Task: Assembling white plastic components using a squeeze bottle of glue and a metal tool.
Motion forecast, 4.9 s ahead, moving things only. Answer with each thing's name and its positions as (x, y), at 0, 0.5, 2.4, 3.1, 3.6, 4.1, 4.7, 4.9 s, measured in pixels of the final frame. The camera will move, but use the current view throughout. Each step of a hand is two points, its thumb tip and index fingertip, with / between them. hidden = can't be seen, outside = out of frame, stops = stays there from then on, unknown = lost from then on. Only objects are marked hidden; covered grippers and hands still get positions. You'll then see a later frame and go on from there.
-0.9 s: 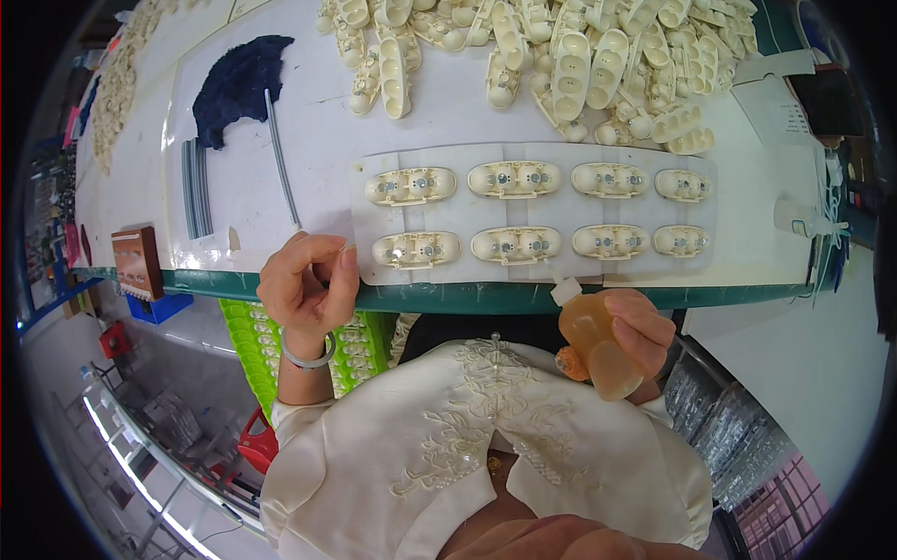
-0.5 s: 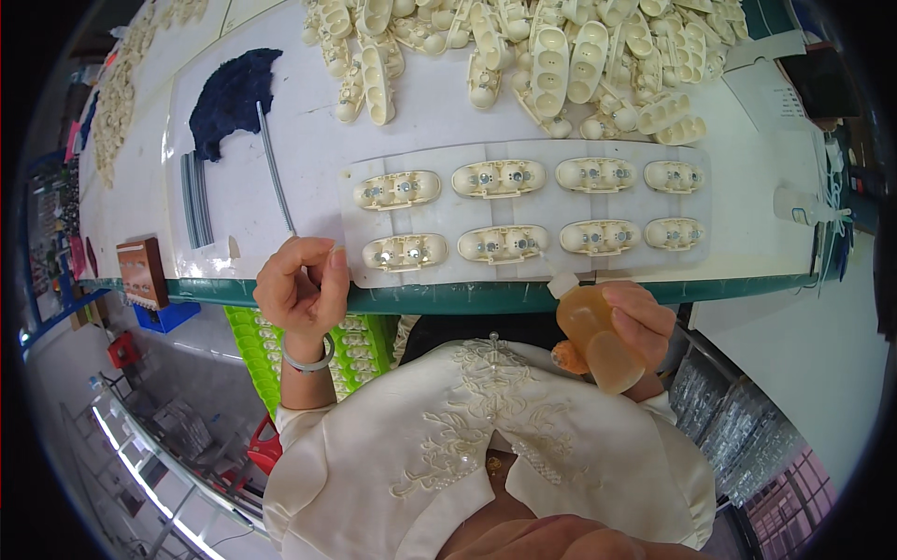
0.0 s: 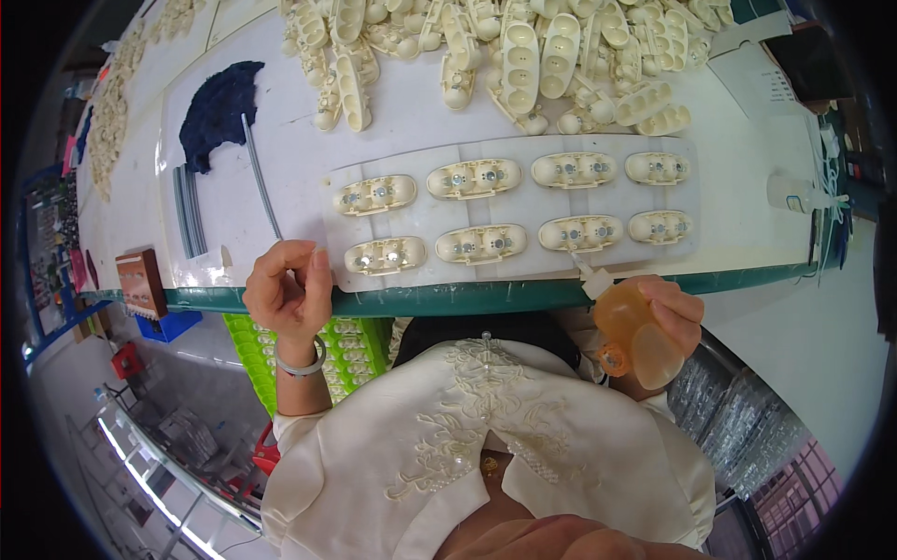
squeeze bottle of amber glue: (634, 330) (642, 331) (688, 323) (701, 318) (703, 321) (704, 316) (696, 313) (690, 314)
left hand: (317, 249)/(304, 245) (313, 248)/(300, 241) (300, 246)/(289, 239) (293, 245)/(284, 239) (291, 240)/(283, 233) (288, 240)/(278, 232) unknown
right hand: (618, 329)/(645, 310) (623, 329)/(653, 314) (663, 306)/(709, 302) (679, 297)/(718, 297) (685, 304)/(717, 297) (688, 296)/(717, 290) (674, 301)/(710, 292) (658, 310)/(708, 295)

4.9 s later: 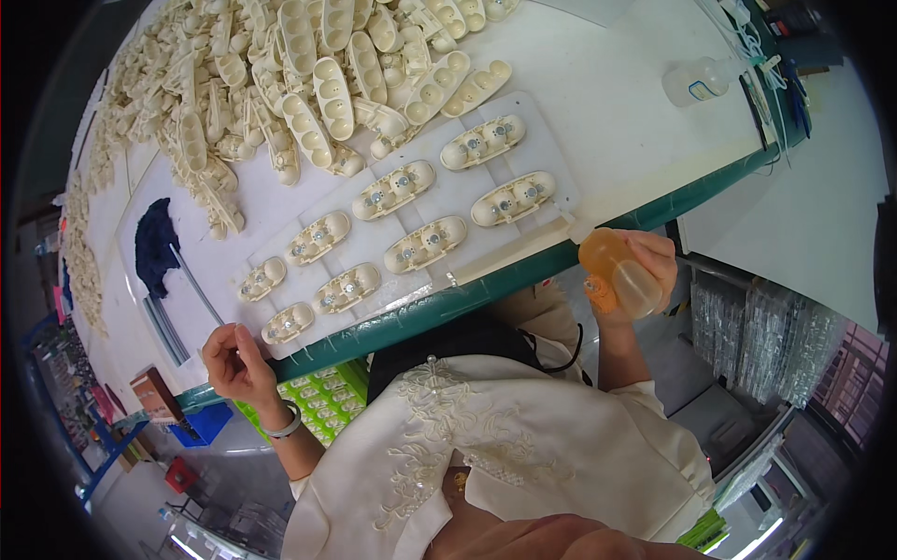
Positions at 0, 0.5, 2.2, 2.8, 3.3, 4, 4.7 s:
squeeze bottle of amber glue: (617, 270) (662, 250) (645, 78) stops
white oval plastic component: (261, 279) (261, 279) (261, 279) (261, 279) (261, 279) (261, 279) (248, 461)
white oval plastic component: (513, 199) (513, 199) (513, 199) (513, 199) (513, 199) (513, 199) (301, 420)
left hand: (235, 327)/(226, 325) (231, 323)/(223, 320) (208, 318)/(209, 316) (209, 320)/(209, 318) (219, 329)/(214, 324) (265, 302)/(244, 271) (265, 465)/(252, 456)
right hand: (577, 280)/(634, 241) (651, 265)/(683, 230) (733, 43)/(741, 32) (734, 41)/(738, 45) (725, 51)/(730, 37) (565, 208)/(548, 154) (320, 419)/(297, 404)

